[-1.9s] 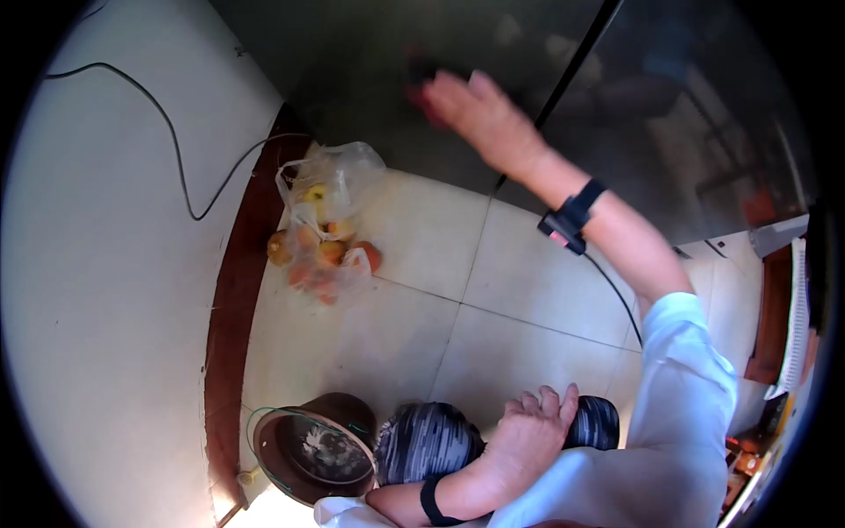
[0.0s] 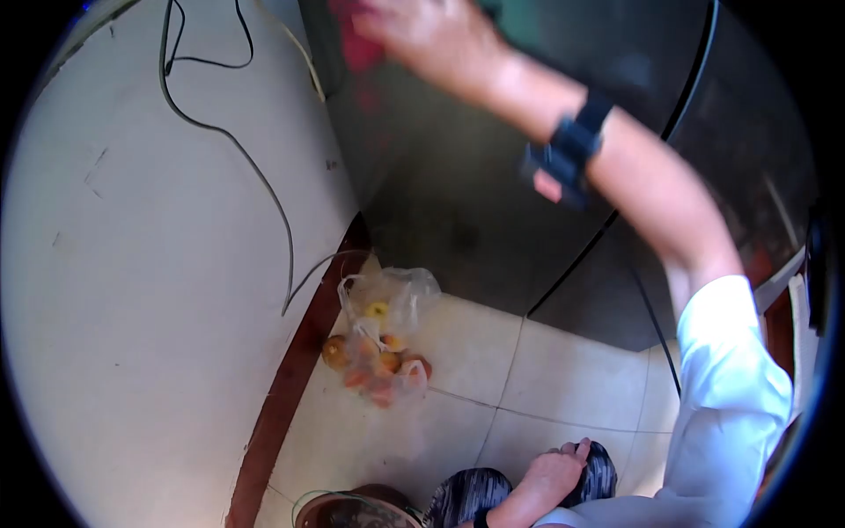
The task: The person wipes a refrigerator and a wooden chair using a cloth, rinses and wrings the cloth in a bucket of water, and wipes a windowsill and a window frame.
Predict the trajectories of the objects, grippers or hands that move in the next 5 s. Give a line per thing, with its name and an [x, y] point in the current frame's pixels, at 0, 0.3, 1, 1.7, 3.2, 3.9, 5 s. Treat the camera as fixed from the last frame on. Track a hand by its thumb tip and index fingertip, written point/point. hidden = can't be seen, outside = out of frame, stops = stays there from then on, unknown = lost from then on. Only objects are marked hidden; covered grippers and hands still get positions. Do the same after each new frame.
pink cloth with black trim: [362, 36] [371, 125] [388, 254] [483, 209] [490, 271] [486, 266] [641, 397]

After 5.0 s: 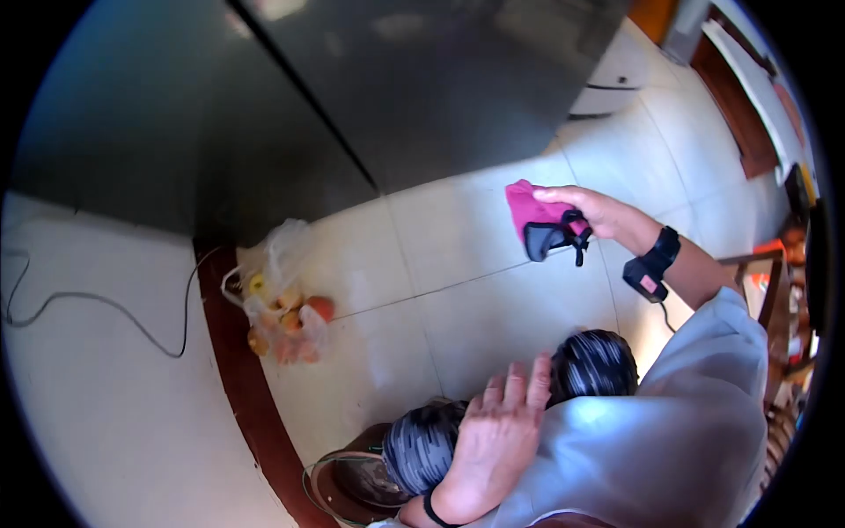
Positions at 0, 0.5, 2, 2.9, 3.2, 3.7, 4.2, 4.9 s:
pink cloth with black trim: [541, 218] hidden [770, 374] [760, 422] [777, 328] [798, 283] [791, 358] [792, 352]
left hand: [537, 400]/[543, 354] [565, 382]/[571, 336] [535, 397]/[527, 386] [782, 338]/[776, 329] [791, 294]/[796, 280] [776, 282]/[780, 259] stops

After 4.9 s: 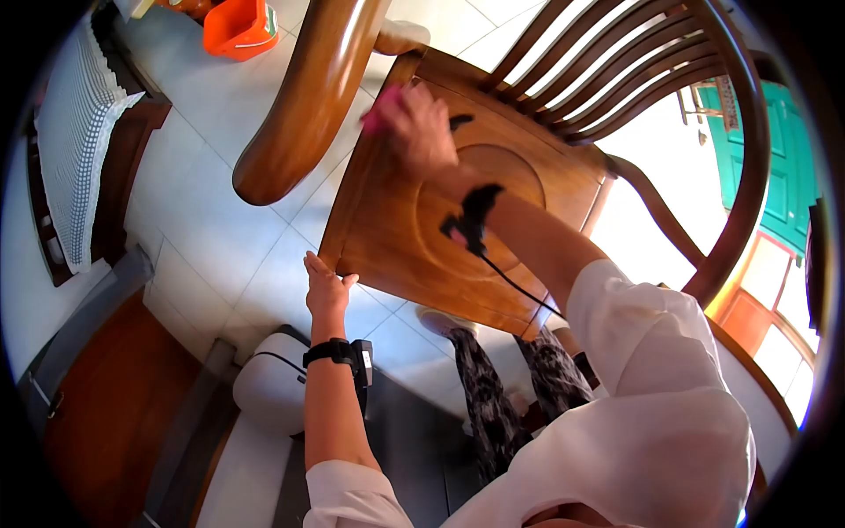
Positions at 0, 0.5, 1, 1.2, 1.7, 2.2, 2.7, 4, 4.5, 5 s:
pink cloth with black trim: [388, 108] [428, 105] [501, 131] [468, 128] [586, 154] [509, 293] [536, 293] [304, 284] [382, 249] [308, 192]
left hand: [355, 278]/[308, 253] [353, 277]/[305, 251] [351, 277]/[306, 251] [351, 276]/[305, 250] [351, 277]/[307, 249] [353, 270]/[305, 246] [355, 267]/[305, 246] [475, 416]/[459, 407] [460, 414]/[450, 406] [419, 400]/[407, 393]
right hand: [400, 132]/[395, 102] [430, 138]/[434, 106] [497, 151]/[514, 125] [477, 151]/[485, 122] [577, 164]/[595, 149] [509, 304]/[518, 281] [530, 302]/[543, 282] [320, 283]/[293, 278] [383, 267]/[386, 236] [317, 204]/[306, 184]

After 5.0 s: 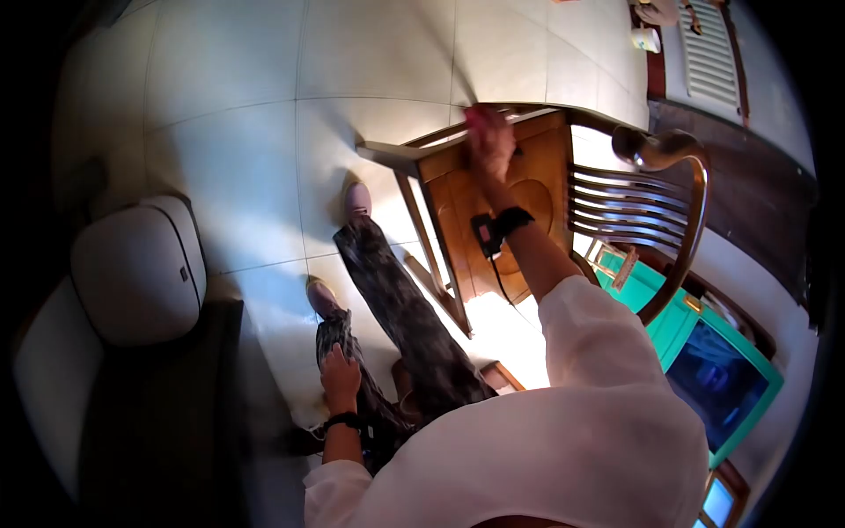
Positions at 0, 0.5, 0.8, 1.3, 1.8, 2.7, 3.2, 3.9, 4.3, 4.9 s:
pink cloth with black trim: [478, 123] [529, 96] [416, 141] [380, 156] [363, 153] [488, 111] [388, 139] [417, 241] [420, 323] [411, 265]
left hand: [354, 359]/[339, 347] [332, 341]/[310, 337] [329, 342]/[304, 336] [322, 346]/[301, 340] [326, 343]/[306, 335] [329, 336]/[309, 324] [322, 333]/[304, 321] [315, 359]/[303, 349] [433, 213]/[421, 185] [478, 158]/[457, 116]
right hand: [471, 135]/[485, 119] [533, 97]/[534, 98] [428, 139]/[428, 134] [389, 176]/[373, 159] [374, 166]/[358, 149] [474, 110]/[480, 112] [387, 138]/[392, 147] [410, 256]/[411, 246] [418, 317]/[408, 314] [438, 255]/[440, 241]

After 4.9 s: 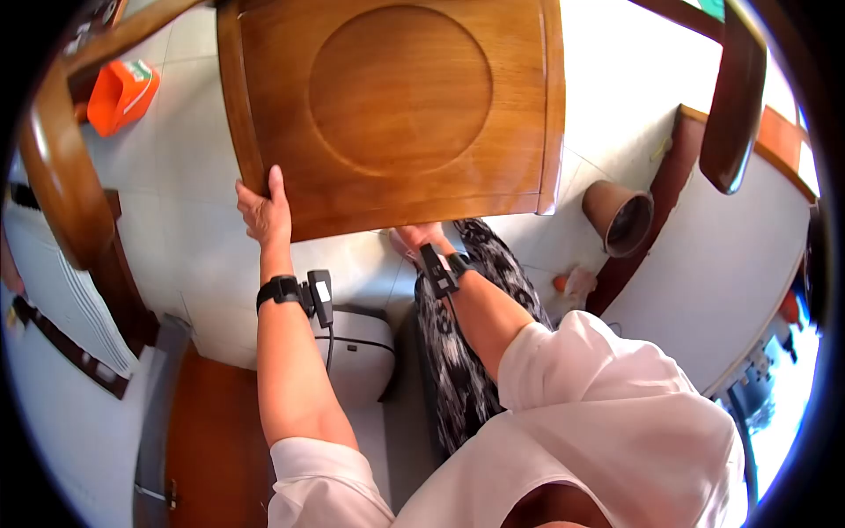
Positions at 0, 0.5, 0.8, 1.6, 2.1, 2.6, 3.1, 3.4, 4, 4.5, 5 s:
pink cloth with black trim: [408, 238] [525, 226] [591, 191] [611, 39] [613, 110] [591, 105] [518, 163] [509, 144] [564, 15] [543, 145] [612, 85]
left hand: [277, 168]/[237, 181] [292, 165]/[225, 173] [530, 155]/[456, 87] [479, 164]/[437, 91] [506, 170]/[446, 97] [489, 174]/[437, 102] [461, 186]/[431, 107] [473, 191]/[474, 102] [494, 184]/[454, 109] [496, 184]/[452, 108] [504, 176]/[454, 103]
right hand: [428, 185]/[411, 177] [540, 220]/[532, 210] [579, 209]/[589, 186] [602, 49]/[614, 34] [607, 121]/[616, 105] [602, 113]/[580, 97] [519, 161]/[512, 160] [508, 146]/[498, 141] [572, 17]/[560, 8] [540, 152]/[543, 134] [617, 101]/[610, 81]

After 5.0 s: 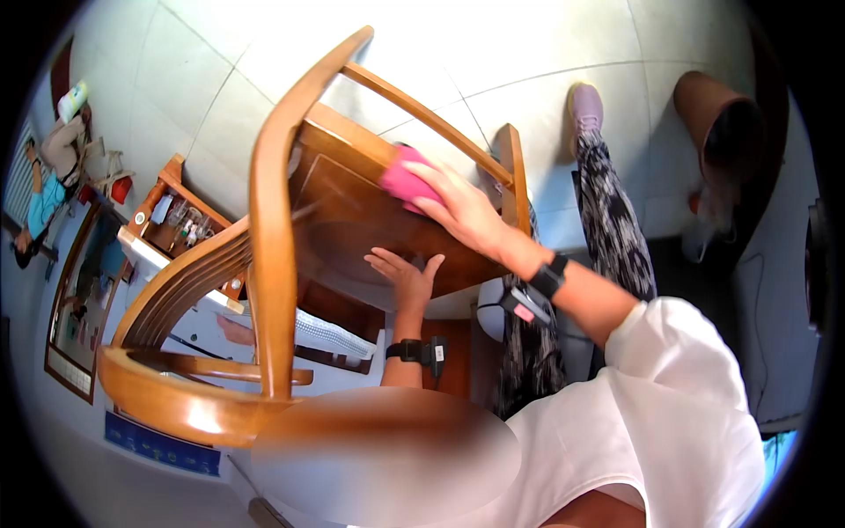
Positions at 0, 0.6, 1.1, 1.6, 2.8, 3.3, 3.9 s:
pink cloth with black trim: [413, 180] [370, 179] [329, 449] [292, 461] [302, 390] [198, 355] [200, 419]
left hand: [439, 256]/[372, 251] [446, 256]/[374, 251] [321, 407]/[353, 350] [417, 406]/[376, 370] [392, 435]/[316, 407] [406, 431]/[325, 389] [399, 455]/[319, 398]
right hand: [420, 206]/[415, 165] [371, 183]/[369, 156] [354, 455]/[304, 442] [317, 449]/[247, 477] [301, 386]/[306, 394] [196, 353]/[201, 358] [247, 415]/[142, 428]

